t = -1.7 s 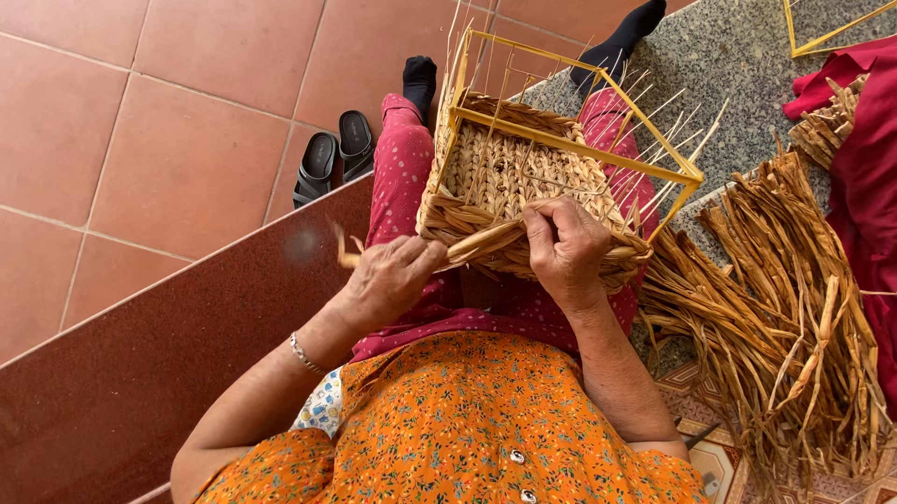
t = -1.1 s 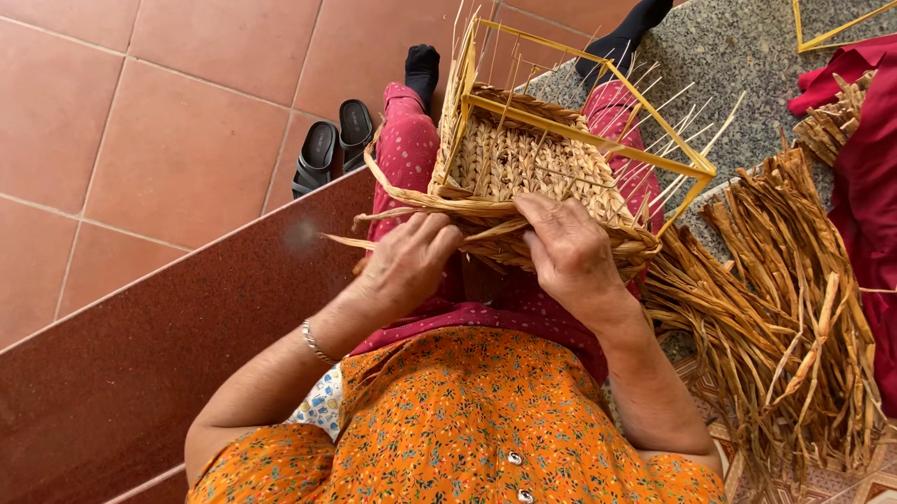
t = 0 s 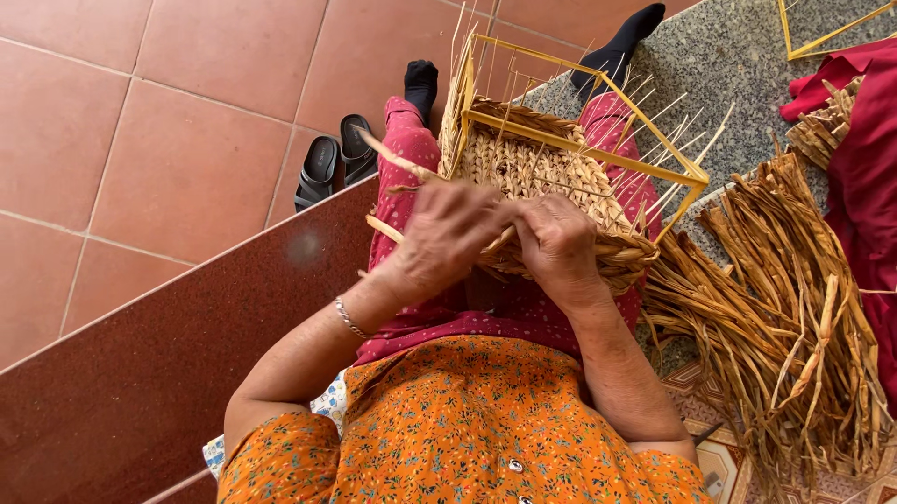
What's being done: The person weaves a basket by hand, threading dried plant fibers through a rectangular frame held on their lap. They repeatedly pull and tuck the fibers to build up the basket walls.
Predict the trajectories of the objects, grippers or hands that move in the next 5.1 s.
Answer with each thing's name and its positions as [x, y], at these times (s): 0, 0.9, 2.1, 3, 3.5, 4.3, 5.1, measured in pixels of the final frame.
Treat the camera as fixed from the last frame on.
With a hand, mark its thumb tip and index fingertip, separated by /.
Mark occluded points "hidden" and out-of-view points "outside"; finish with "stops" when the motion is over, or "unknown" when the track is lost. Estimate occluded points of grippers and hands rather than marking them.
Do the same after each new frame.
woven basket with yellow frame: [547, 175] [545, 200] [504, 186] [592, 179] [557, 181] [561, 170] [550, 172]
dried fiber strand: hidden hidden [696, 321] [600, 291] [397, 250] [402, 209] [407, 206]
left hand: [482, 230]/[511, 208] [437, 195]/[414, 196] [382, 184]/[370, 189] [531, 273]/[541, 258] [227, 175]/[203, 156] [493, 263]/[479, 232] [441, 253]/[444, 221]
right hand: [507, 207]/[506, 203] [678, 224]/[685, 212] [678, 262]/[679, 253] [539, 291]/[549, 281] [524, 196]/[529, 189] [530, 184]/[537, 179] [516, 180]/[497, 169]

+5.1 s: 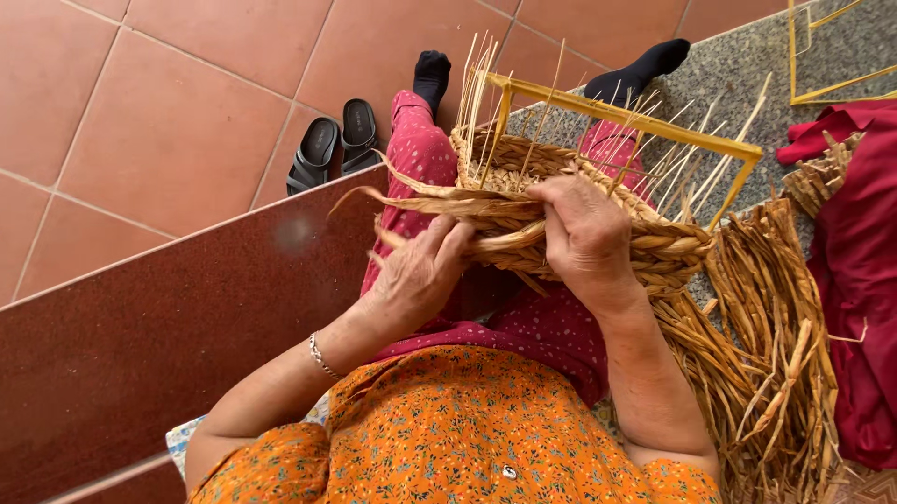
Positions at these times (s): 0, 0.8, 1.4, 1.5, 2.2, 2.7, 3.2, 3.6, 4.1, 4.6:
dried fiber strand: [435, 207] [513, 106] [375, 168] [397, 205] [373, 195] [442, 217] [443, 181] [401, 187] [493, 85] [552, 67]
left hand: [457, 258]/[468, 228] [520, 158]/[516, 151] [441, 198]/[467, 210] [441, 217]/[468, 232] [471, 250]/[412, 147] [423, 223]/[403, 225] [460, 280]/[442, 241] [344, 180]/[362, 179] [489, 184]/[500, 182] [489, 177]/[500, 162]
right hand: [547, 200]/[533, 187] [539, 219]/[534, 202] [528, 197]/[535, 183] [524, 194]/[530, 194] [522, 218]/[517, 201] [535, 191]/[542, 206] [515, 188]/[502, 178] [480, 210]/[488, 198] [501, 192]/[507, 182] [460, 228]/[494, 214]

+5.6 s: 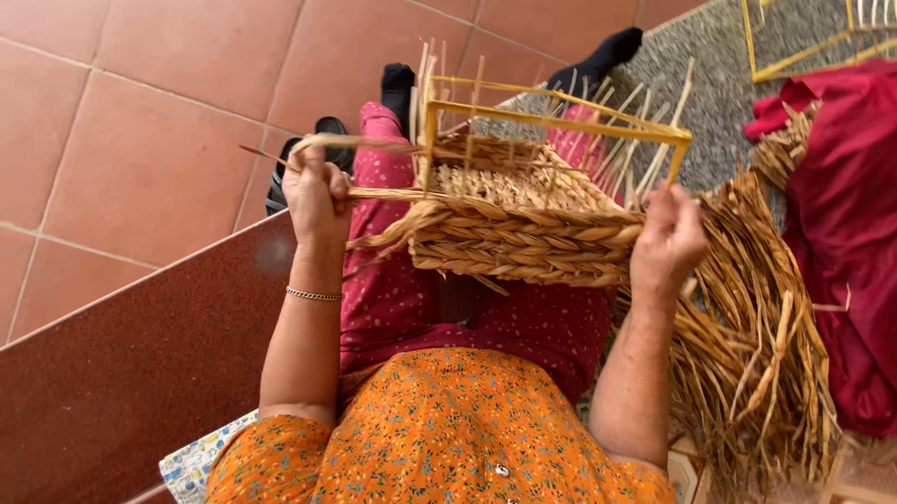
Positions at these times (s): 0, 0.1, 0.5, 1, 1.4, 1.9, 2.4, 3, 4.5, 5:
woven basket with yellow frame: [535, 199] [543, 199] [543, 204] [526, 200] [552, 196] [473, 142] [466, 176] [442, 184] stops
dried fiber strand: [364, 193] [362, 192] [367, 192] [302, 207] [387, 139] [561, 105] [503, 173] [531, 160] hidden hidden
left hand: [309, 138]/[319, 149] [259, 153]/[305, 162] [343, 190]/[378, 200] [390, 195]/[384, 190] [374, 148]/[356, 116] [308, 136]/[302, 126] [348, 174]/[312, 130] [545, 217]/[546, 203] [568, 259]/[555, 232] [528, 176]/[527, 175]
right hand: [666, 193]/[660, 192] [674, 199]/[681, 193] [461, 197]/[458, 189] [445, 188]/[447, 179] [467, 174]/[478, 173] [658, 141]/[681, 143] [593, 202]/[591, 187] [579, 201]/[577, 195] [565, 193]/[563, 185] [557, 212]/[555, 195]

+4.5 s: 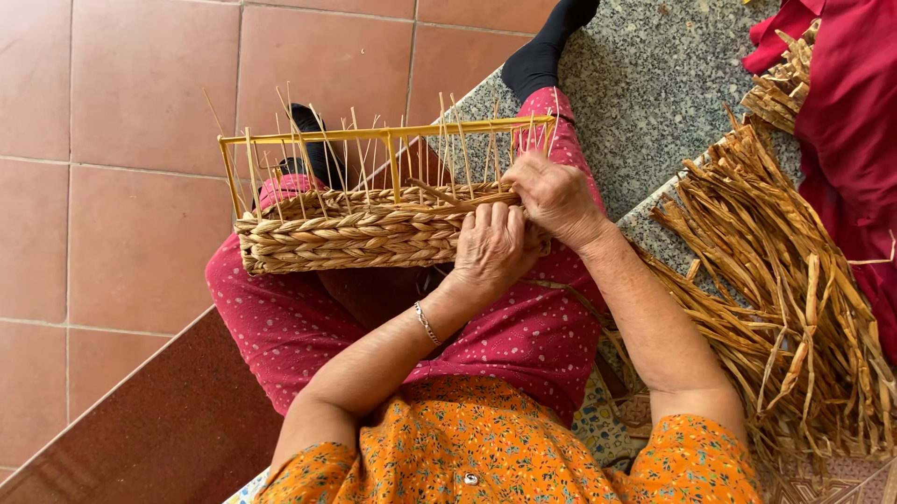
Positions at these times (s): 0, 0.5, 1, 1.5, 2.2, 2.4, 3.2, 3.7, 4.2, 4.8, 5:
woven basket with yellow frame: [390, 204] [383, 211] [381, 206] [387, 206] [400, 190] [398, 187] [395, 220] [406, 207] [398, 196] stops
left hand: [537, 247]/[516, 223] [458, 181]/[457, 180] [503, 170]/[485, 158] [498, 241]/[494, 211] [358, 229]/[354, 187] [484, 262]/[461, 217] unknown
right hand: [513, 181]/[507, 174] [504, 206]/[499, 189] [513, 197]/[512, 190] [503, 204]/[499, 193] [511, 168]/[500, 160] [501, 176]/[488, 165] [514, 186]/[504, 186] [493, 193]/[495, 176] [493, 174]/[500, 184] [483, 192]/[468, 183] [473, 211]/[467, 198]

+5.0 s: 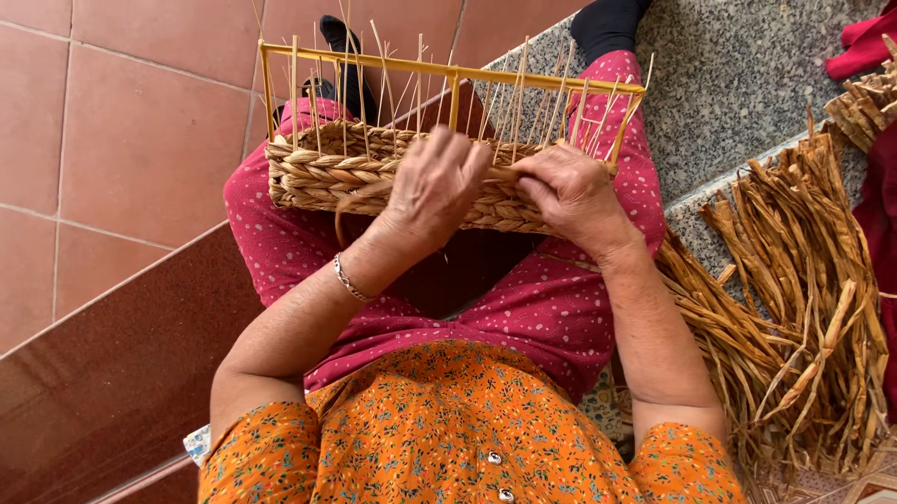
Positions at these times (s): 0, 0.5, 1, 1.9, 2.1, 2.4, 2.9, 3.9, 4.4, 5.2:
woven basket with yellow frame: [443, 151] [437, 156] [438, 164] [447, 156] [457, 154] [465, 158] [454, 154] [449, 140] [445, 146] [449, 150]
dried fiber strand: hidden hidden hidden [679, 291] [686, 273] [519, 243] [278, 190] [267, 140] [267, 149] [314, 274]
left hand: [464, 167]/[471, 156] [530, 125]/[516, 131] [481, 190]/[470, 153] [461, 167]/[461, 156] [501, 189]/[509, 176] [420, 187]/[452, 186] unknown
right hand: [521, 183]/[517, 168] [533, 163]/[526, 155] [515, 177]/[510, 173] [669, 256]/[674, 251] [668, 247]/[674, 243] [548, 223]/[546, 211] [530, 168]/[535, 162] [528, 150]/[527, 126] [507, 170]/[508, 154] [506, 160]/[504, 153]

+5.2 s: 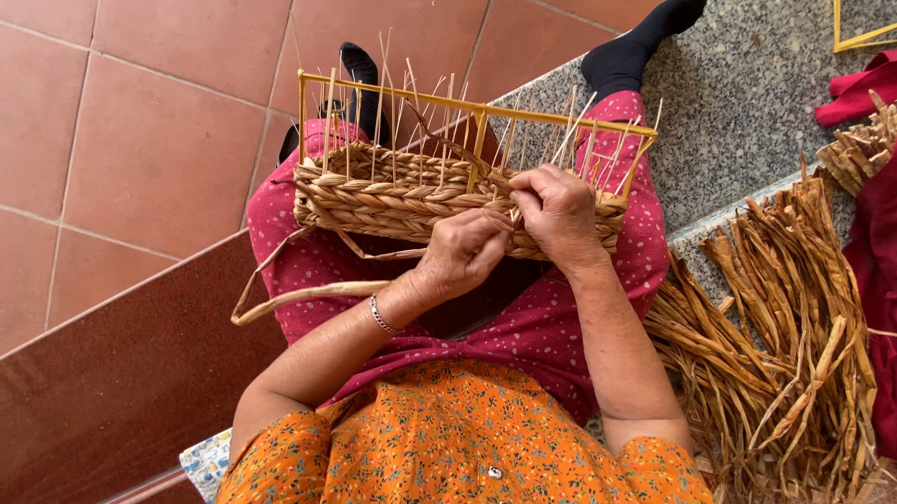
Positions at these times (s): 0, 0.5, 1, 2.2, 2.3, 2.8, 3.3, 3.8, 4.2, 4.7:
dried fiber strand: [322, 291] [370, 284] [332, 281] [318, 141] [316, 143] [292, 156] [280, 165] [275, 174] [288, 181] [296, 254]
left hand: [501, 224]/[506, 222] [445, 194]/[451, 195] [459, 253]/[458, 230] [487, 198]/[489, 199] [488, 208]/[493, 198] [432, 199]/[425, 189] [438, 188]/[444, 189] [461, 182]/[468, 177] [475, 167]/[489, 160] [454, 180]/[462, 156]
right hand: [514, 190]/[513, 183] [509, 182]/[515, 186] [506, 169]/[498, 162] [505, 180]/[502, 175] [502, 180]/[500, 177] [499, 166]/[507, 145] [498, 199]/[486, 172] [496, 174]/[502, 157] [490, 183]/[483, 182] [490, 184]/[486, 168]

